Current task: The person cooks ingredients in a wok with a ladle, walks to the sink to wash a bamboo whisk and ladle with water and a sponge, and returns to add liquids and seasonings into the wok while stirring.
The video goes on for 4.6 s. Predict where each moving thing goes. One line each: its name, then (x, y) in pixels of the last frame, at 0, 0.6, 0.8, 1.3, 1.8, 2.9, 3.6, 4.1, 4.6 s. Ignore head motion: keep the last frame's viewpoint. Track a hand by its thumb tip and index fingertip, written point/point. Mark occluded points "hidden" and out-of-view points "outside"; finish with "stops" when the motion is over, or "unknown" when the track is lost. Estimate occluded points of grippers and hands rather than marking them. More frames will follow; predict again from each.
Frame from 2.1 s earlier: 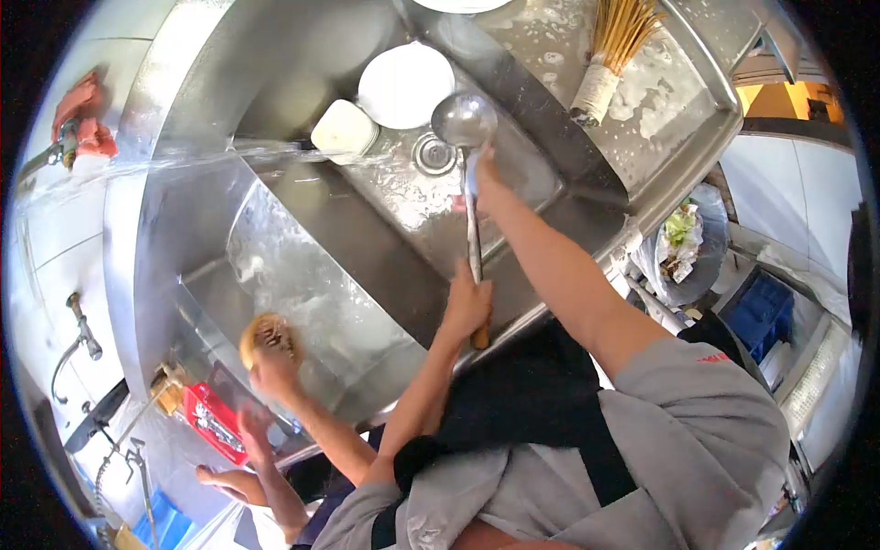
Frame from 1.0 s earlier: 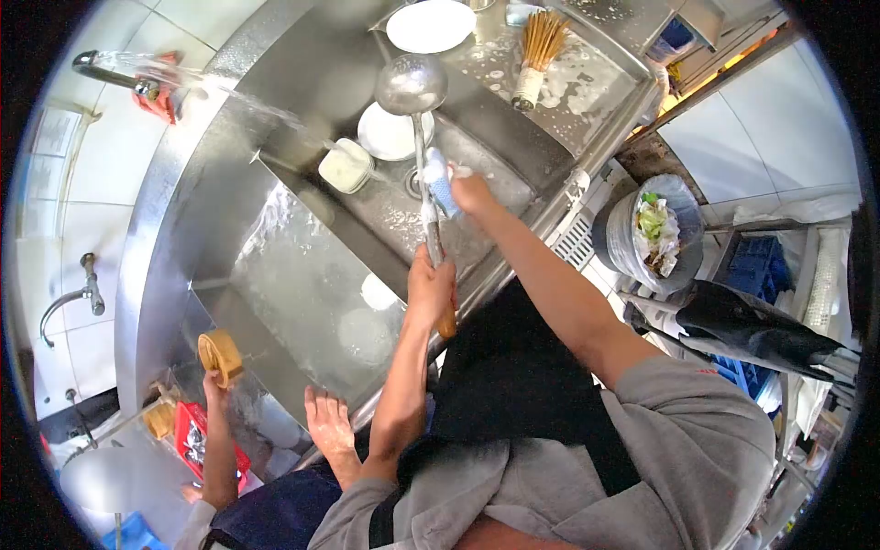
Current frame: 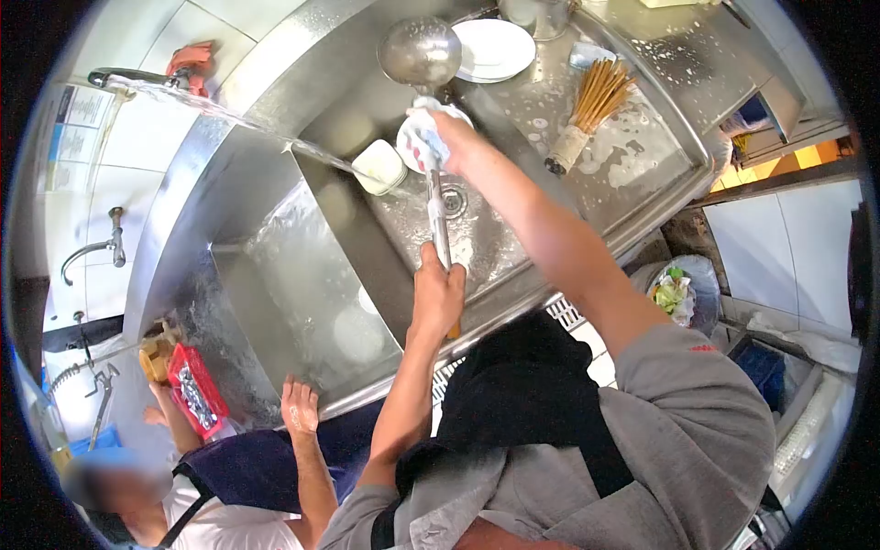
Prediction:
steel ladle with wooden handle: (433, 176) (449, 147) (433, 97) (468, 90) (460, 87) (449, 131) (410, 161) (336, 168) (350, 185)
blue soapy sponge: (425, 136) (438, 107) (455, 127) (532, 170) (539, 179) (585, 175) outside hidden hidden
left hand: (454, 265)/(442, 262) (460, 219)/(474, 242) (425, 149)/(463, 172) (399, 19)/(431, 39) (395, 30)/(428, 47) (407, 98)/(432, 107) (403, 175)/(406, 165) (333, 161)/(337, 156) (328, 141)/(332, 136)
right hand: (419, 104)/(409, 120) (426, 94)/(419, 101) (437, 139)/(434, 125) (516, 191)/(508, 178) (528, 193)/(533, 165) (569, 172)/(568, 144) outside (308, 144)/(308, 153) (328, 141)/(323, 143)

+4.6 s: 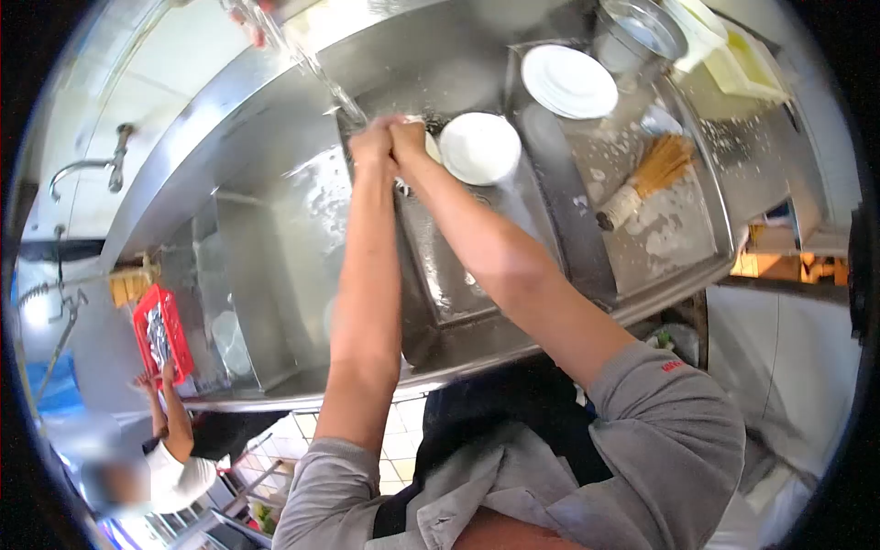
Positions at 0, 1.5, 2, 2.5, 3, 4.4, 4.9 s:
steel ladle with wooden handle: (399, 176) (417, 305) (417, 305) (425, 300) (425, 301) (423, 283) (415, 195)
bamboo whisk brush: (646, 180) (430, 152) (381, 202) (390, 203) (431, 207) (404, 184) (423, 151)
left hand: (390, 122)/(396, 118) (412, 332)/(410, 314) (416, 351)/(412, 332) (413, 345)/(411, 326) (414, 348)/(414, 332) (409, 308)/(400, 295) (379, 156)/(378, 157)
right hand: (389, 121)/(382, 121) (416, 141)/(408, 147) (374, 230)/(379, 226) (394, 227)/(396, 226) (430, 225)/(431, 226) (399, 181)/(396, 186) (423, 152)/(419, 160)

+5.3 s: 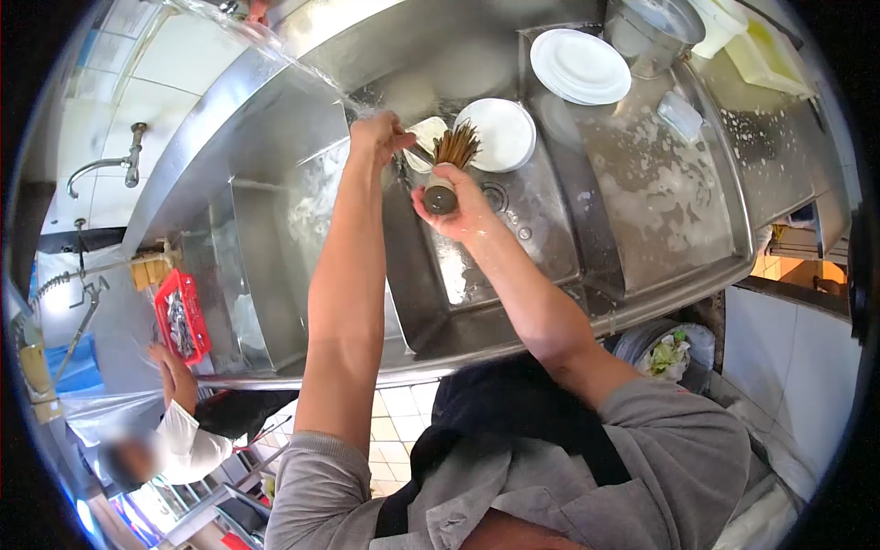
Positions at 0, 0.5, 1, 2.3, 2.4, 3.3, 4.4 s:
steel ladle with wooden handle: (421, 154) (434, 165) (441, 253) (440, 519) (434, 524) outside outside
bamboo whisk brush: (450, 164) (445, 163) (458, 222) (420, 512) (421, 517) outside outside
left hand: (394, 116)/(396, 121) (389, 136)/(391, 139) (371, 223)/(375, 219) (400, 421)/(403, 411) (419, 456)/(431, 446) (510, 528)/(512, 524) outside
right hand: (435, 168)/(431, 174) (435, 141)/(405, 148) (434, 229)/(436, 248) (402, 522)/(416, 520) (396, 525)/(407, 523) outside outside

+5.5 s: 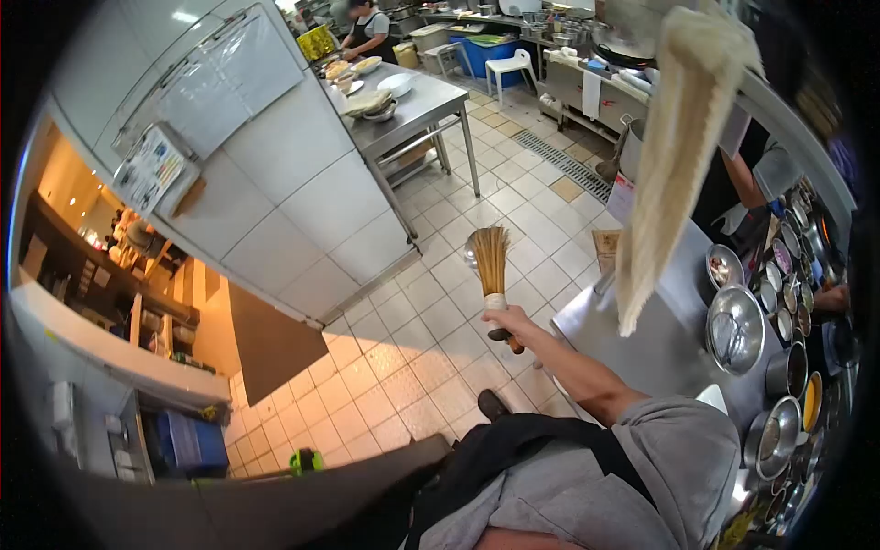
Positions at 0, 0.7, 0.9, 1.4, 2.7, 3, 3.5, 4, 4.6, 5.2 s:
steel ladle with wooden handle: (491, 296) (515, 174) (515, 151) (504, 97) (499, 40) (511, 24) (586, 21) (616, 37) (608, 32) (613, 37)
bamboo whisk brush: (492, 279) (519, 182) (515, 158) (508, 98) (640, 69) (643, 80) stops
left hand: (435, 492)/(430, 494) (462, 215)/(466, 220) (471, 183)/(476, 189) (510, 108)/(516, 115) (503, 43)/(502, 44) (517, 28)/(515, 29) (587, 26)/(590, 27) (564, 68)/(562, 69) (524, 111)/(517, 115) (531, 98)/(526, 103)
right hand: (484, 315)/(490, 318) (505, 194)/(510, 201) (504, 168)/(509, 177) (502, 102)/(505, 109) (637, 64)/(642, 67) (640, 75)/(649, 78) (583, 26)/(584, 28) (612, 41)/(614, 42) (610, 37)/(607, 36) (608, 41)/(612, 44)

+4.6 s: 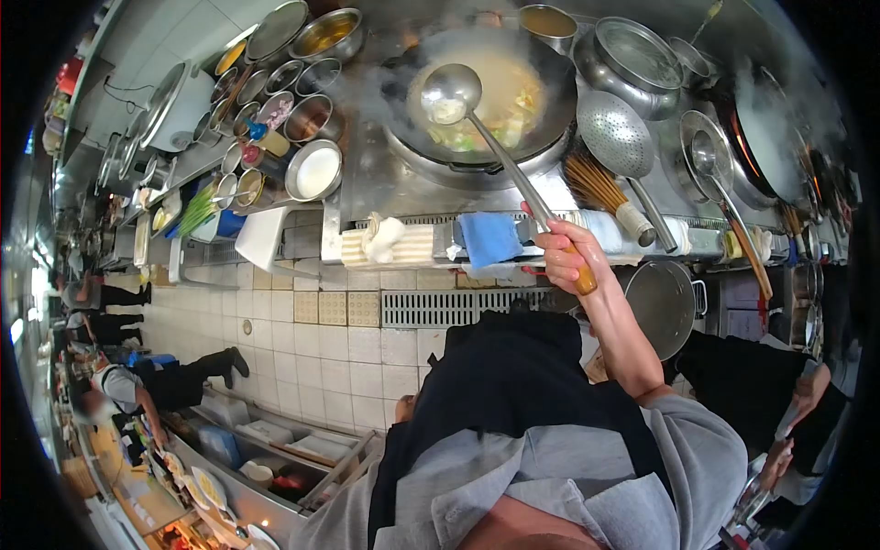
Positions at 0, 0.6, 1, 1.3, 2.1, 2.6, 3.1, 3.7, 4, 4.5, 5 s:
steel ladle with wooden handle: (512, 168) (529, 164) (537, 164) (500, 166) (502, 163) (568, 164) (559, 162) (521, 154) (519, 155) (531, 158) (477, 151)
left hand: (419, 392)/(413, 397) (421, 392)/(416, 394) (428, 399)/(423, 400) (426, 387)/(422, 389) (532, 300)/(525, 283) (555, 299)/(550, 272) (555, 299)/(550, 273) (557, 298)/(550, 272) (557, 299)/(550, 273) (556, 299)/(548, 272) (463, 316)/(449, 310)
right hand: (553, 221)/(530, 205) (551, 238)/(542, 202) (567, 220)/(551, 198) (556, 232)/(531, 206) (556, 234)/(534, 204) (595, 245)/(585, 204) (596, 239)/(581, 208) (582, 226)/(555, 202) (570, 228)/(549, 202) (578, 225)/(559, 202) (553, 234)/(528, 202)

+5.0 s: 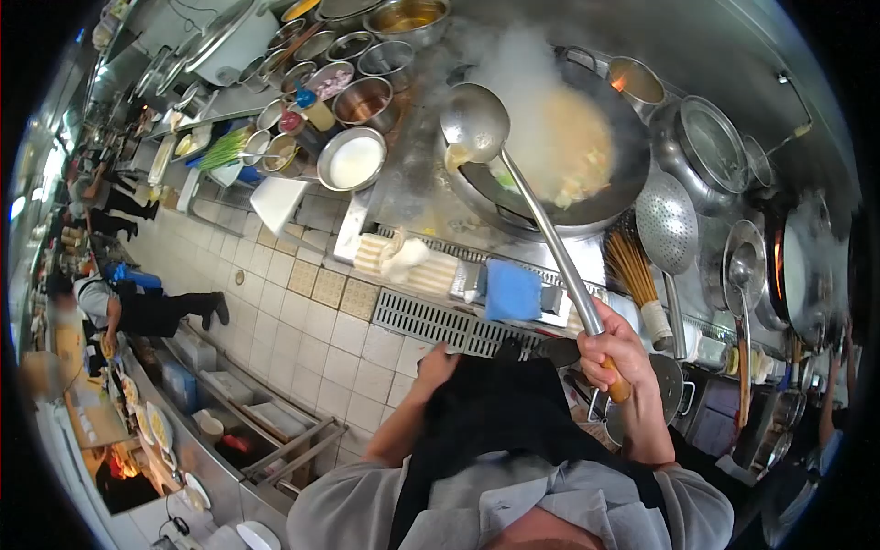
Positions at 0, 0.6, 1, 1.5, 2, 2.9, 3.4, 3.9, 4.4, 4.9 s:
steel ladle with wooden handle: (542, 223) (324, 81) (302, 80) (296, 78) (367, 103) (414, 147) (319, 95) (326, 101) (429, 173) (362, 214)
left hand: (459, 355)/(447, 343) (343, 391)/(345, 395) (305, 371)/(308, 369) (297, 358)/(300, 359) (310, 376)/(311, 375) (292, 358)/(292, 352) (263, 291)/(266, 291) (261, 279)/(263, 279) (261, 296)/(263, 294) (232, 202)/(239, 195)
right hand: (588, 344)/(573, 294) (335, 130)/(339, 112) (307, 110)/(312, 106) (301, 109)/(303, 109) (362, 163)/(373, 151) (388, 223)/(419, 192) (309, 139)/(319, 129) (314, 153)/(320, 143) (410, 211)/(414, 215) (325, 270)/(364, 257)

